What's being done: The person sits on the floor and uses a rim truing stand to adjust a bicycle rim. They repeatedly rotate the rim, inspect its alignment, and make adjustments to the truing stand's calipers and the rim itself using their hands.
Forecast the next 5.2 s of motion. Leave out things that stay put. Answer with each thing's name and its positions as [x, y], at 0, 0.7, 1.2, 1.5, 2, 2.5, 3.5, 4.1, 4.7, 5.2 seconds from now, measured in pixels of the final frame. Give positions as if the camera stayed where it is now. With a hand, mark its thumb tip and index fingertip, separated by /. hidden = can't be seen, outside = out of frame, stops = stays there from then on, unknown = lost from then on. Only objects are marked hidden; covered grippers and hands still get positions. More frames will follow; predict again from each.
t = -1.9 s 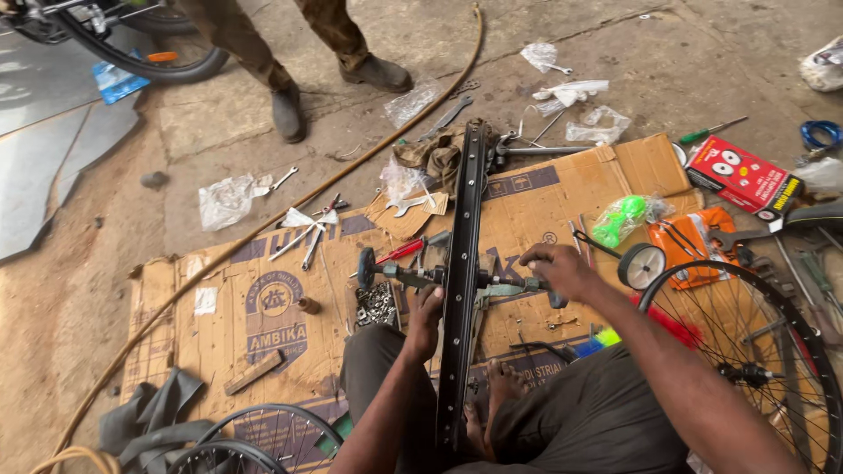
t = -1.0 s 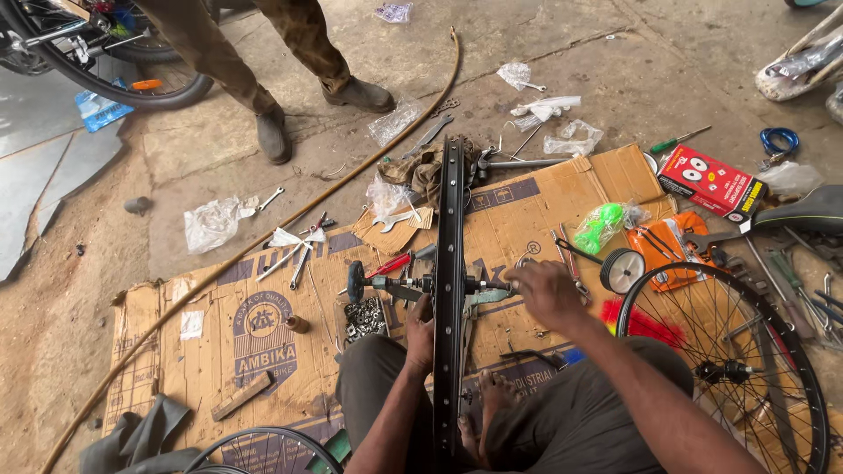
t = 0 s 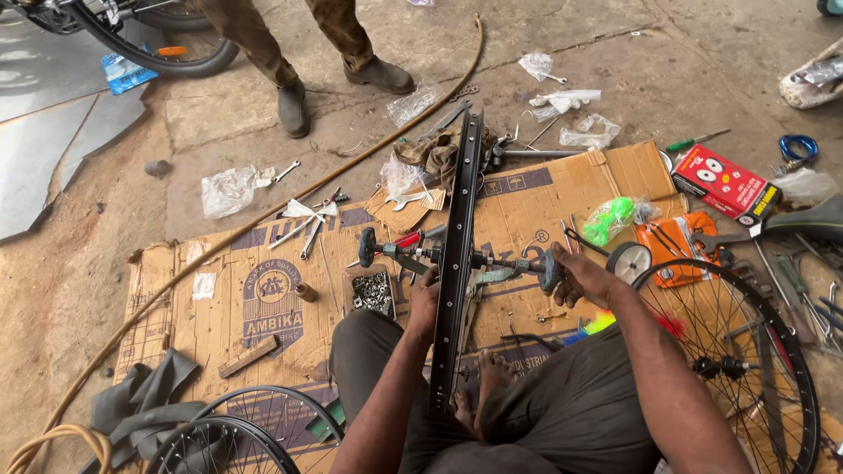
small round silver spoke key: [573, 252] [623, 237] [600, 249] [586, 256] [564, 266] hidden hidden hidden hidden [534, 241]
left hand: [449, 276]/[454, 267] [456, 281]/[458, 270] [397, 243]/[390, 229] [400, 234]/[391, 240] [412, 246]/[410, 250] [442, 272]/[464, 288] [451, 287]/[457, 276] stops
right hand: [556, 242]/[548, 279] [654, 240]/[645, 220] [558, 261]/[542, 256] [544, 252]/[537, 256] [547, 268]/[538, 256] [532, 256]/[529, 250] [523, 248]/[522, 247] [533, 240]/[535, 231] [547, 233]/[538, 218] [506, 267]/[513, 240]

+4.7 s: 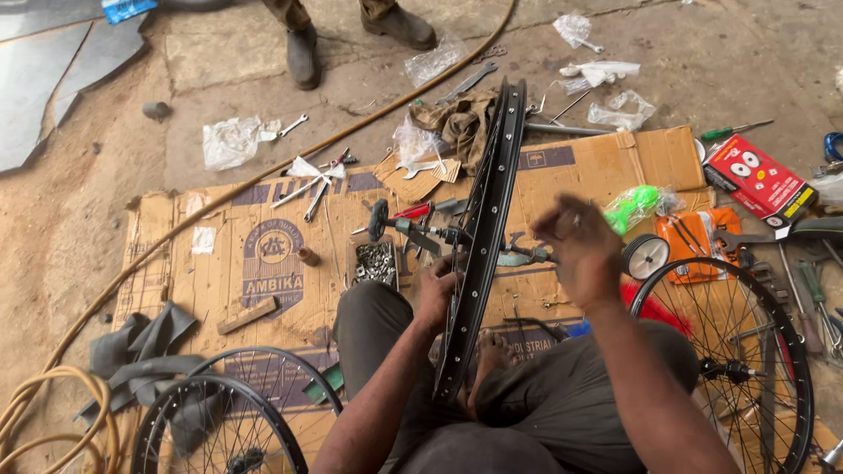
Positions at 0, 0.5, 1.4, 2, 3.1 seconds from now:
black spoked bicycle wheel: [479, 242] [476, 242] [478, 243] [471, 252] [445, 264]
small round silver spoke key: hidden [550, 226] [547, 301] [553, 282] hidden
left hand: [460, 274]/[463, 258] [459, 274]/[461, 255] [462, 273]/[468, 259] [459, 276]/[469, 268] [436, 298]/[448, 291]
right hand: [568, 221]/[559, 204] [518, 252]/[528, 224] [509, 308]/[525, 277] [513, 295]/[532, 258] [563, 294]/[564, 280]

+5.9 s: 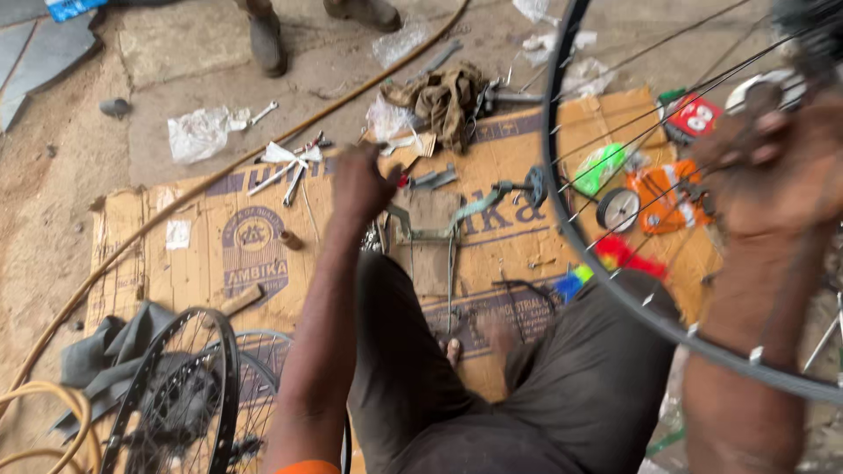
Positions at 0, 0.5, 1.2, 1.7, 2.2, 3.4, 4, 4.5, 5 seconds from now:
black spoked bicycle wheel: hidden [481, 182] [447, 188] [436, 199] [442, 193] [452, 198] [456, 197] [442, 192] [455, 196]
metal truing stand with two knobs: [441, 226] [437, 234] [442, 212] [448, 207] [445, 201] [442, 210] stops
left hand: [391, 171]/[377, 150] [397, 202]/[393, 204] [403, 195]/[399, 191] [402, 190]/[403, 180] [405, 187]/[404, 178] [444, 213]/[428, 195] [442, 216]/[422, 193] [440, 216]/[430, 196] [441, 220]/[431, 190]

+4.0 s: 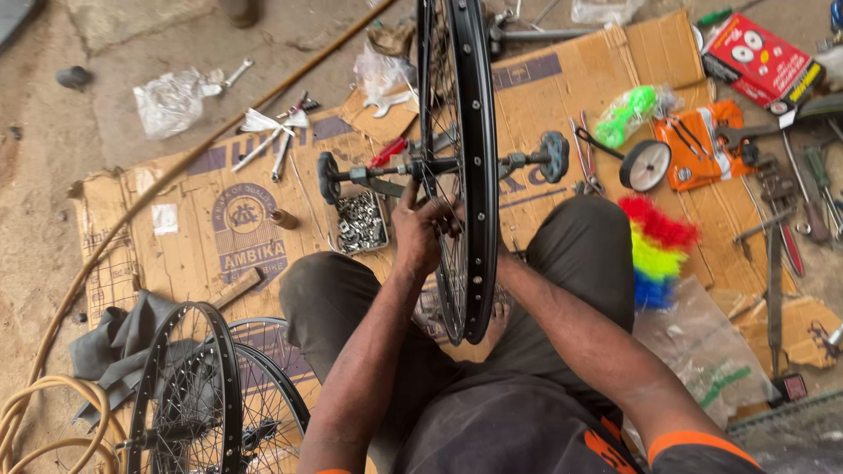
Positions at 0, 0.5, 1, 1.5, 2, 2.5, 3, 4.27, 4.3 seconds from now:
black spoked bicycle wheel: [457, 166] [441, 165] [456, 167] [454, 165] [440, 164] [437, 163] [440, 161] stops
right hand: [457, 206]/[453, 221] [491, 183]/[484, 169] [594, 153]/[598, 106] [574, 131]/[550, 132] [566, 152]/[558, 125] [570, 141]/[555, 125] [575, 156]/[562, 121] [564, 170]/[562, 130] [564, 170]/[562, 130]

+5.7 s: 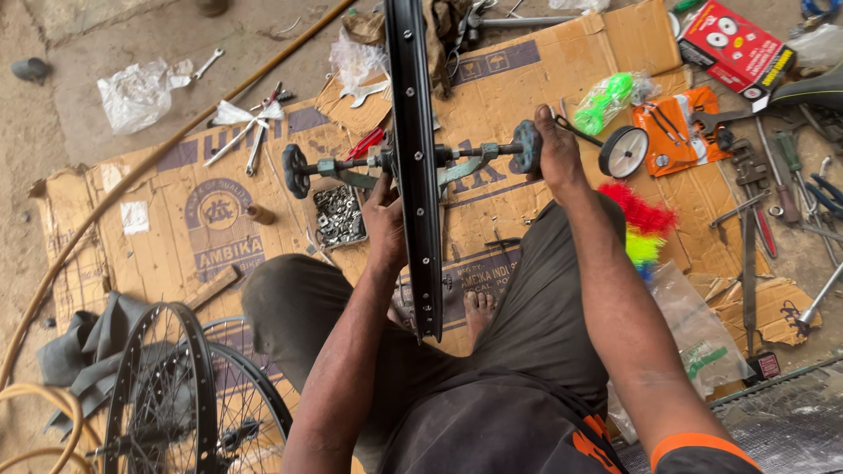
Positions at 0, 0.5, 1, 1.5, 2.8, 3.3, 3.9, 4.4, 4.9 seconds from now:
metal truing stand with two knobs: [411, 179] [414, 179] [414, 176] [418, 174] [415, 181] [402, 183] [393, 184] [394, 190] [403, 187]
small round silver spoke key: hidden [544, 129] [546, 125] hidden hidden [502, 142] [503, 135] hidden hidden
left hand: [414, 191]/[400, 162] [412, 197]/[388, 167] [311, 129]/[294, 124] [315, 136]/[313, 133] [314, 142]/[306, 140] [311, 144]/[305, 142] [307, 144]/[303, 143] [309, 148]/[308, 150] [313, 156]/[310, 154]
right hand: [529, 127]/[531, 123] [535, 131]/[531, 118] [547, 136]/[545, 110] [537, 115]/[528, 111] [515, 139]/[519, 116] [508, 148]/[503, 129] [499, 159]/[497, 144] [507, 148]/[503, 136] [499, 168]/[496, 148]

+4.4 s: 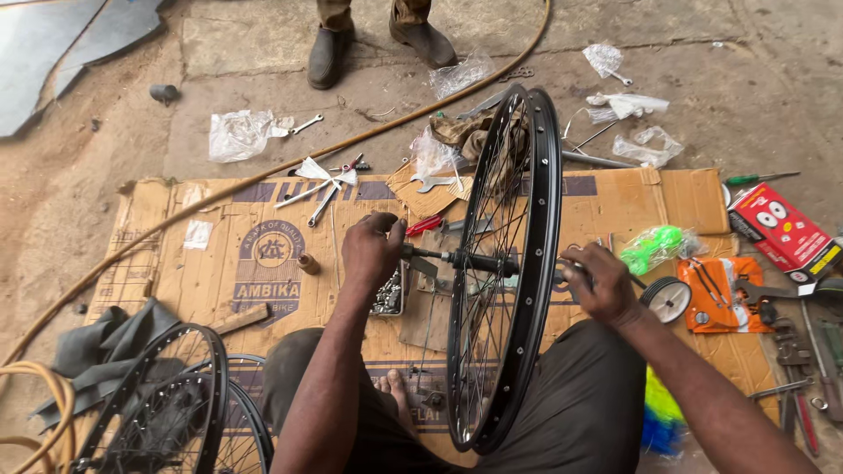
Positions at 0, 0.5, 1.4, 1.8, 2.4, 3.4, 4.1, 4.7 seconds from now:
black spoked bicycle wheel: [501, 266] [501, 266] [501, 266] [501, 266] [488, 247] [464, 257] [455, 260] [455, 260]
metal truing stand with two knobs: [468, 279] [475, 278] [487, 290] [478, 266] stops
small round silver spoke key: hidden hidden hidden hidden [540, 220] [510, 301] [480, 346] [477, 369]
left hand: [401, 221]/[397, 221] [399, 227]/[396, 224] [403, 246]/[396, 229] [425, 208]/[415, 201] [435, 325]/[448, 329] [422, 394]/[421, 378] [422, 300]/[420, 300] [426, 293]/[421, 297]
right hand: [571, 267]/[569, 255] [560, 283]/[562, 265] [558, 271]/[548, 273] [580, 213]/[575, 210] [542, 220]/[540, 209] [510, 302]/[514, 292] [483, 347]/[479, 328] [479, 365]/[472, 354]

